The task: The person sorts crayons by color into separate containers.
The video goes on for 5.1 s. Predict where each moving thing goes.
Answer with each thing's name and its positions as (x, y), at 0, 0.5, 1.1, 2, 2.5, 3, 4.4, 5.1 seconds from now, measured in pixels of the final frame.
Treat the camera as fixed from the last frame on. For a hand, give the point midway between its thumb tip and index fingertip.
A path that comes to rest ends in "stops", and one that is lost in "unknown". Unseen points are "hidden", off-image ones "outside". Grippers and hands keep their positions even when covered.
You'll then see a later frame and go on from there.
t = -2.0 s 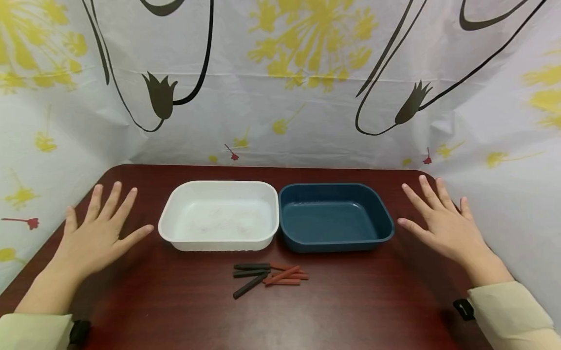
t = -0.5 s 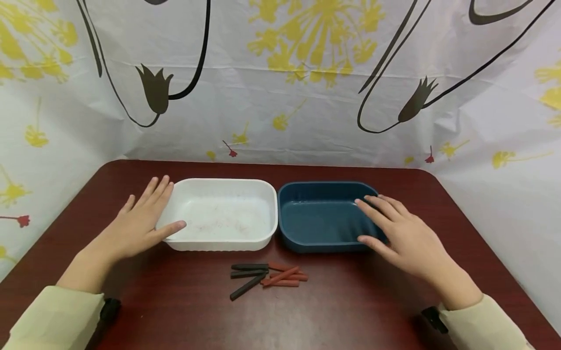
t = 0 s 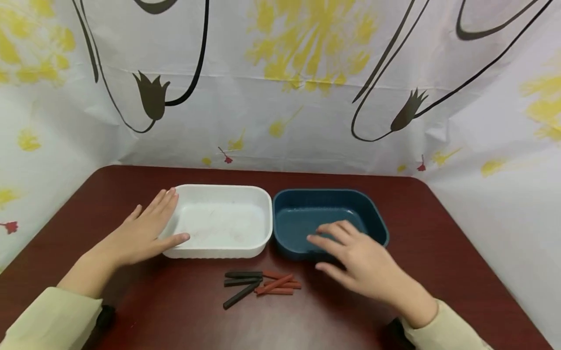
red crayon: (274, 285) (274, 285) (270, 287) (262, 279) (244, 254) (231, 229) (228, 241) (228, 241)
right hand: (315, 252) (289, 282) (283, 291) (276, 278) (255, 254) (241, 232) (253, 234) (277, 271)

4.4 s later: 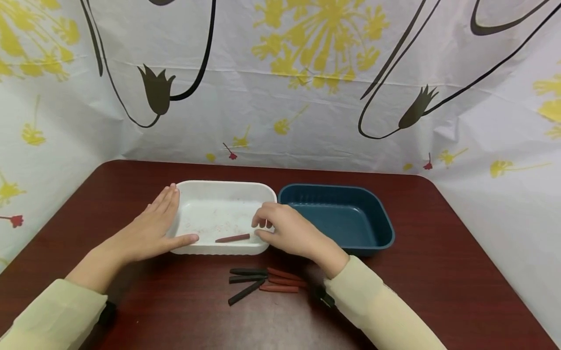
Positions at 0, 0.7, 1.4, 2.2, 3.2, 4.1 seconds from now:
red crayon: (284, 275) (284, 275) (276, 270) (275, 273) (255, 231) (235, 228)
right hand: (259, 232) (283, 270) (284, 274) (282, 275) (259, 233) (239, 226)

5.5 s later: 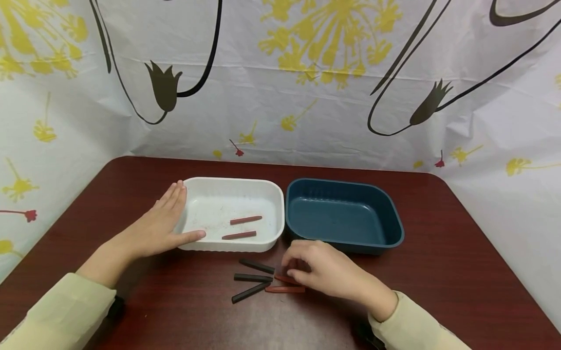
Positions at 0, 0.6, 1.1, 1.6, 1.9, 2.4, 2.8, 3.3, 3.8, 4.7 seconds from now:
red crayon: (287, 279) (285, 279) (284, 280) (279, 272) (272, 268) (258, 251) (247, 232) (243, 222) (238, 223) (239, 228)
right hand: (291, 271) (297, 281) (296, 281) (290, 275) (281, 270) (266, 253) (255, 236) (249, 226) (244, 227) (255, 223)

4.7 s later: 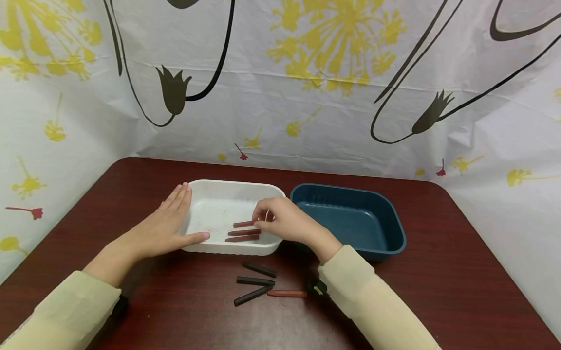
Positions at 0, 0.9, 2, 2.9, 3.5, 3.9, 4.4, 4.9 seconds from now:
red crayon: (288, 294) (288, 294) (284, 288) (259, 230) (245, 220) (241, 224) (248, 227) (248, 227)
right hand: (259, 225) (288, 261) (296, 290) (271, 235) (256, 225) (252, 225) (273, 215) (352, 213)

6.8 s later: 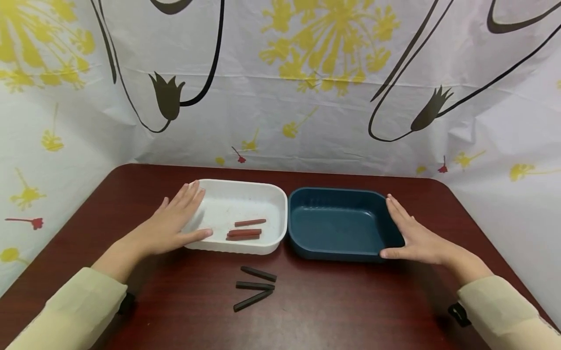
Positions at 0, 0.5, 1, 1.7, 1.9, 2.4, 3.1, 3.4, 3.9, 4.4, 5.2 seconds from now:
black crayon: (252, 299) (252, 299) (252, 299) (257, 299) (258, 298) (280, 282) (307, 248) (318, 235) (328, 224) (328, 236) (325, 241)
left hand: (214, 211) (251, 256) (252, 298) (247, 307) (248, 304) (271, 288) (300, 257) (313, 243) (325, 232) (327, 241) (329, 240)

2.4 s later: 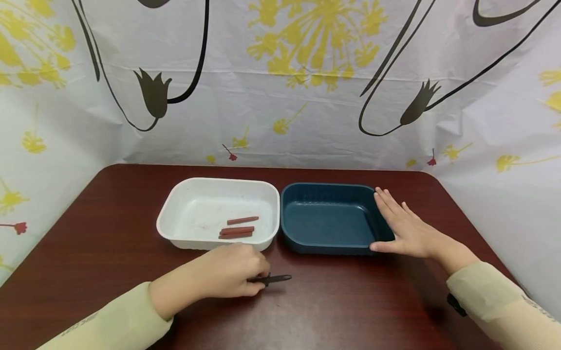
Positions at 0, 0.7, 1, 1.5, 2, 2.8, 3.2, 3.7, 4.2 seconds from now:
black crayon: (273, 279) (300, 244) (310, 230) (320, 219) (320, 231) (318, 236) (313, 237) stops
left hand: (264, 285) (292, 253) (305, 239) (317, 228) (319, 236) (322, 236) (298, 244) (252, 276) (246, 286)

